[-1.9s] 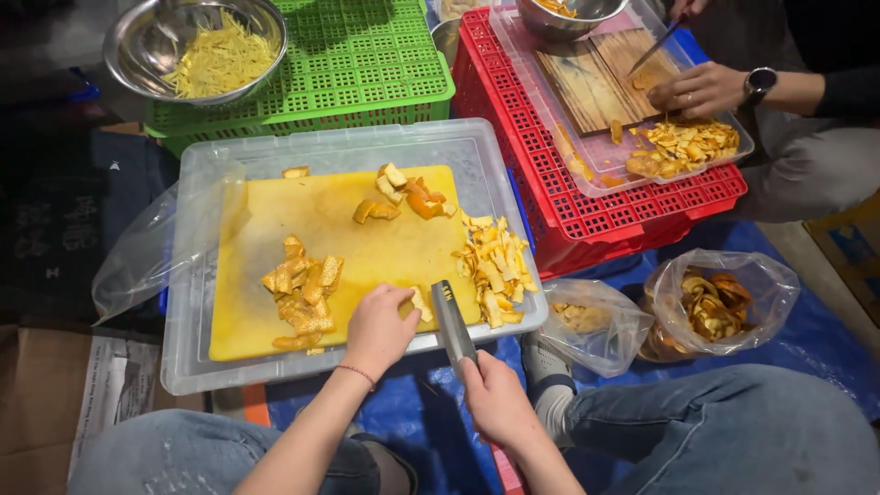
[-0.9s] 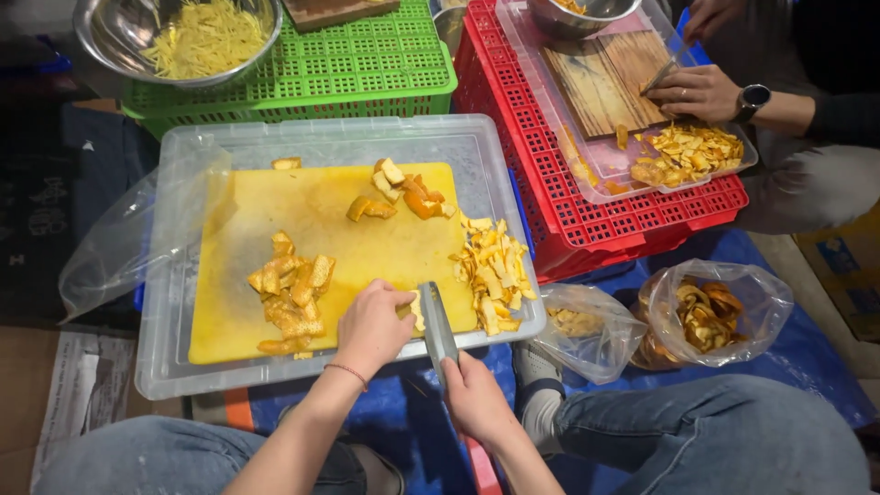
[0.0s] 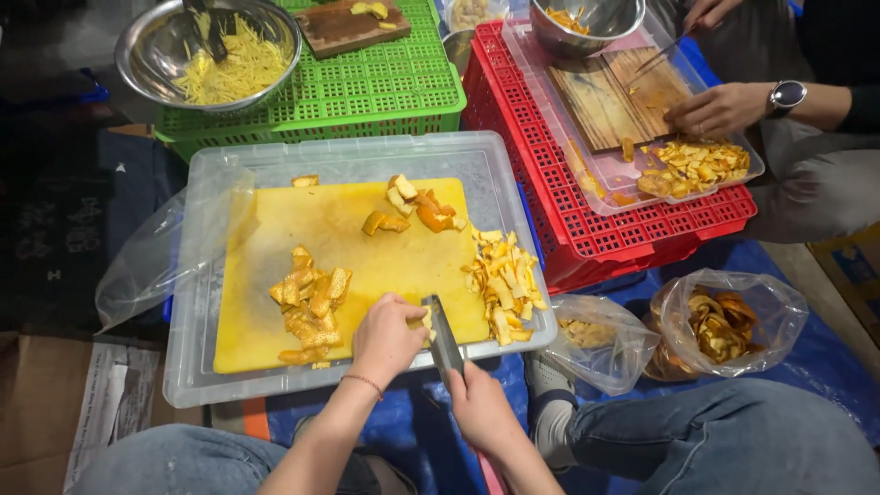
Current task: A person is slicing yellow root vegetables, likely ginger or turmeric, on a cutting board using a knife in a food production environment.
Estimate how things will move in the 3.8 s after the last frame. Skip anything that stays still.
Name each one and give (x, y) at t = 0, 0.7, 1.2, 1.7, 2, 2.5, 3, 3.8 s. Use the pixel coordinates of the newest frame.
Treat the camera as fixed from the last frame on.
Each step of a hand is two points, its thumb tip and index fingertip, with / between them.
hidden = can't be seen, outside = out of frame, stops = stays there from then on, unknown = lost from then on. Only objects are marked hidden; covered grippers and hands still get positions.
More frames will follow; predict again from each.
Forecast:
knife with red handle: (448, 355) (446, 350) (499, 355) (464, 355) (471, 346) (458, 363) stops
pale yellow peel piece: (374, 221) (374, 221) (374, 221) (374, 221) (378, 224) (429, 322) stops
left hand: (427, 328)/(427, 314) (418, 313)/(422, 310) (434, 330)/(436, 324) (374, 245)/(373, 239) (373, 226)/(366, 242) (421, 323)/(422, 331) (421, 329)/(424, 313) (419, 330)/(426, 315)
right hand: (451, 372)/(458, 392) (450, 367)/(459, 386) (501, 375)/(505, 402) (468, 376)/(469, 401) (473, 370)/(477, 396) (459, 386)/(461, 409) stops

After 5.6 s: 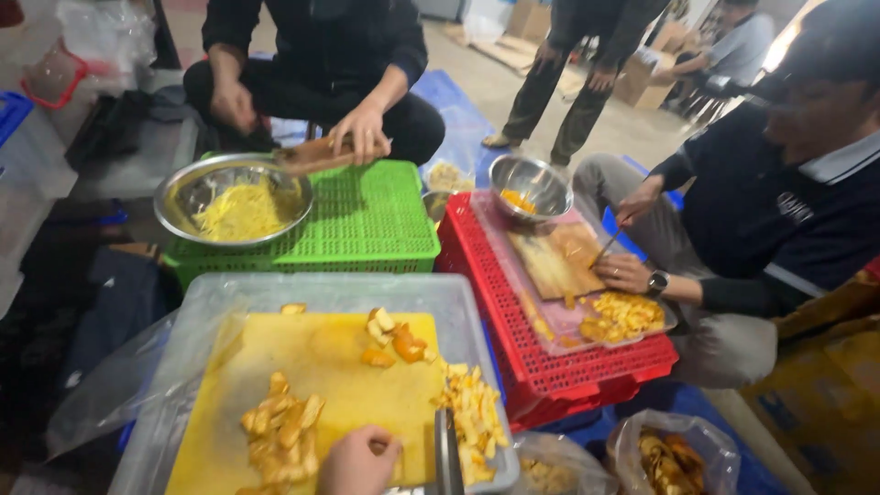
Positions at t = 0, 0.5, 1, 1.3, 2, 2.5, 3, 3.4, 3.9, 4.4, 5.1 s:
orange-skinned peel piece: (377, 357) (377, 357) (377, 357) (377, 357) (377, 357) (377, 357) (386, 382) (387, 371) (381, 406) (388, 470) (386, 466)

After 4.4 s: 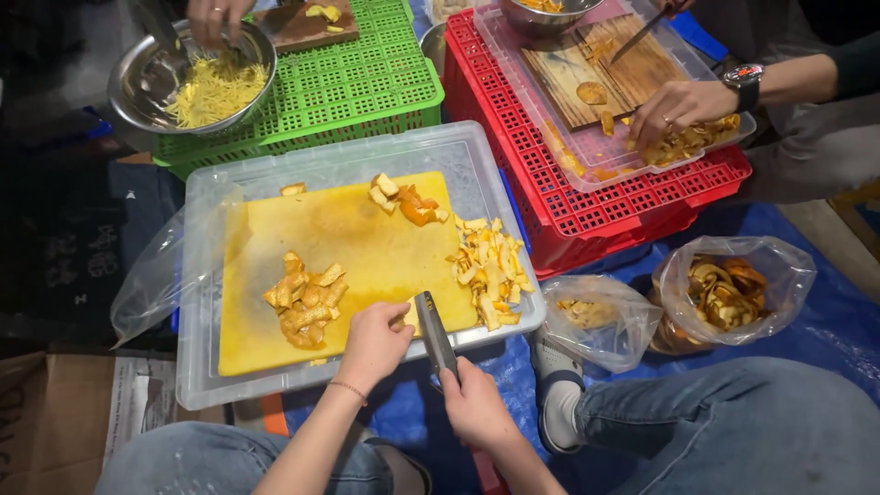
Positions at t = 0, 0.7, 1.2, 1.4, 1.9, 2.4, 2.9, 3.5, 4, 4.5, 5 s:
knife with red handle: (440, 351) (435, 349) (433, 340) (431, 343) (425, 346) (422, 341) (420, 346) (486, 339) (468, 333) (438, 345) (456, 331)
left hand: (407, 326)/(410, 305) (403, 326)/(402, 308) (403, 327)/(402, 311) (403, 327)/(402, 311) (403, 327)/(402, 313) (403, 329)/(402, 315) (395, 318)/(398, 315) (431, 279)/(431, 260) (350, 304)/(360, 301) (409, 220)/(413, 216) (384, 317)/(397, 310)
right hand: (444, 369)/(454, 390) (437, 371)/(444, 390) (437, 359)/(449, 382) (433, 360)/(443, 382) (428, 363)/(438, 384) (424, 361)/(430, 378) (426, 366)/(436, 380) (482, 356)/(487, 378) (466, 352)/(470, 375) (442, 368)/(448, 379) (459, 353)/(462, 368)

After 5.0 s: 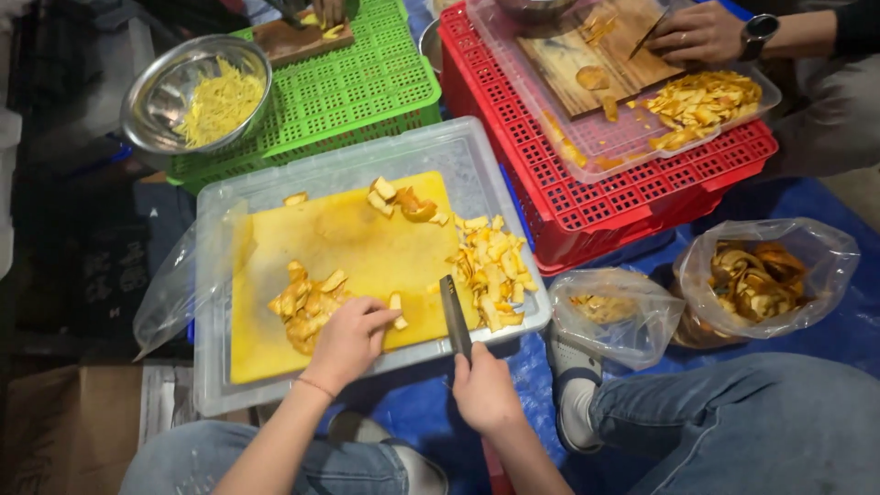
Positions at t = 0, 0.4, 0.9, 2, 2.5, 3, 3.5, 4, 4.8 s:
knife with red handle: (459, 334) (435, 354) (452, 345) (425, 355) (423, 354) (417, 354) (417, 350) (426, 355) (434, 330)
pale yellow peel strip: (397, 311) (394, 316) (397, 320) (395, 322) (396, 321) (393, 319) (392, 317) (397, 330) hidden
left hand: (384, 323)/(397, 315) (388, 319)/(387, 303) (382, 327)/(400, 312) (389, 329)/(395, 312) (388, 329)/(394, 313) (389, 329)/(393, 313) (387, 325)/(391, 311) (383, 301)/(384, 299) (354, 321)/(363, 320)
right hand: (462, 357)/(467, 371) (442, 379)/(451, 392) (454, 367)/(462, 387) (425, 375)/(426, 393) (420, 371)/(424, 392) (416, 370)/(422, 391) (414, 369)/(425, 384) (425, 375)/(435, 395) (437, 345)/(443, 361)

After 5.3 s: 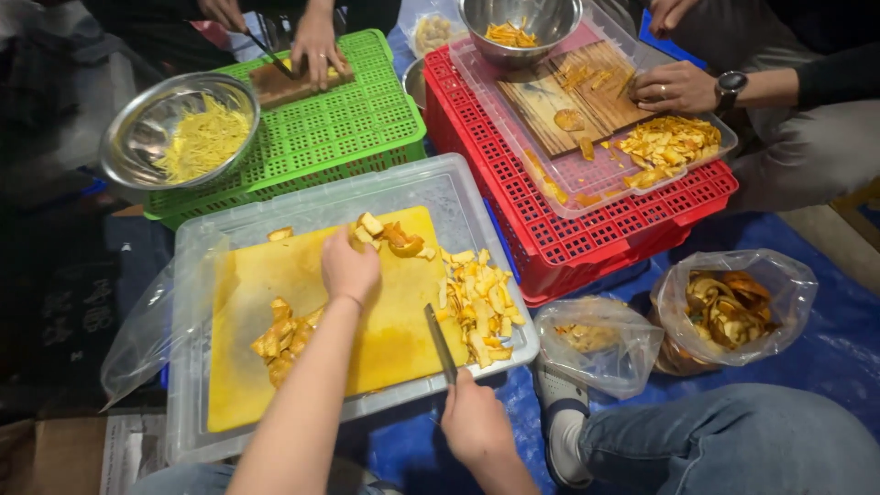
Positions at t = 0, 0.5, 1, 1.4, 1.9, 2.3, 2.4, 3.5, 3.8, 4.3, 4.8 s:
knife with red handle: (447, 360) (465, 352) (432, 392) (452, 391) (425, 399) (427, 410) (428, 411) (420, 392) (414, 394) (412, 395) (412, 384)
pale yellow peel strip: (364, 238) (384, 307) (391, 353) stops
left hand: (364, 246)/(351, 230) (370, 298)/(379, 297) (382, 358)/(384, 335) (378, 356)/(366, 377) (385, 361)/(385, 342) (377, 358)/(388, 344) (382, 359)/(389, 344) (387, 368)/(389, 343) stops
right hand: (452, 388)/(458, 392) (470, 381)/(474, 389) (433, 409)/(443, 438) (452, 409)/(461, 437) (427, 419)/(439, 445) (429, 430)/(439, 452) (430, 434)/(438, 457) (422, 408)/(429, 430) (414, 407)/(423, 432) (408, 408)/(415, 431) (411, 402)/(423, 422)

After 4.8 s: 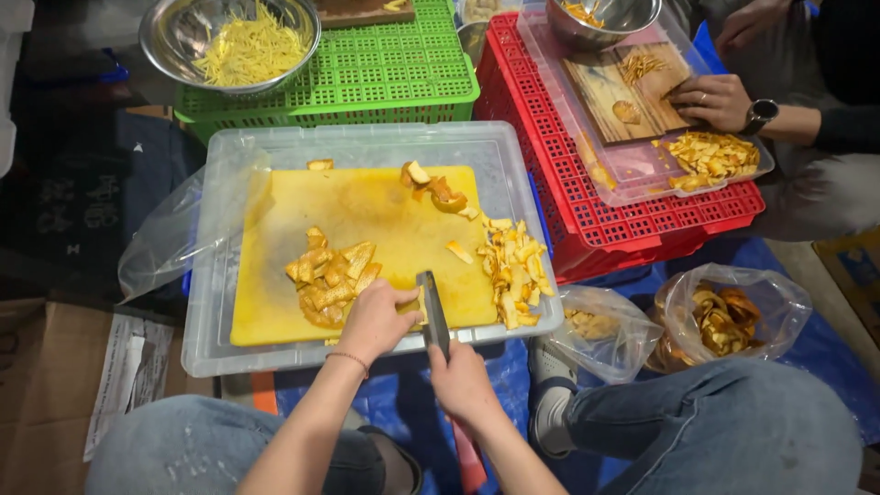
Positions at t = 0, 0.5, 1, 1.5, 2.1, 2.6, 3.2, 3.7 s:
knife with red handle: (436, 330) (434, 327) (437, 341) (515, 322) (442, 297) (470, 298) (483, 298) (489, 331)
left hand: (419, 310)/(420, 289) (423, 317)/(421, 295) (415, 313)/(411, 329) (449, 284)/(440, 250) (402, 322)/(404, 316) (391, 248)/(395, 245) (416, 203)/(414, 205) (426, 186)/(426, 194)
right hand: (434, 346)/(441, 367) (432, 343)/(439, 362) (438, 362)/(445, 380) (510, 331)/(497, 349) (456, 314)/(451, 325) (488, 330)/(480, 326) (491, 318)/(488, 329) (498, 359)/(499, 375)

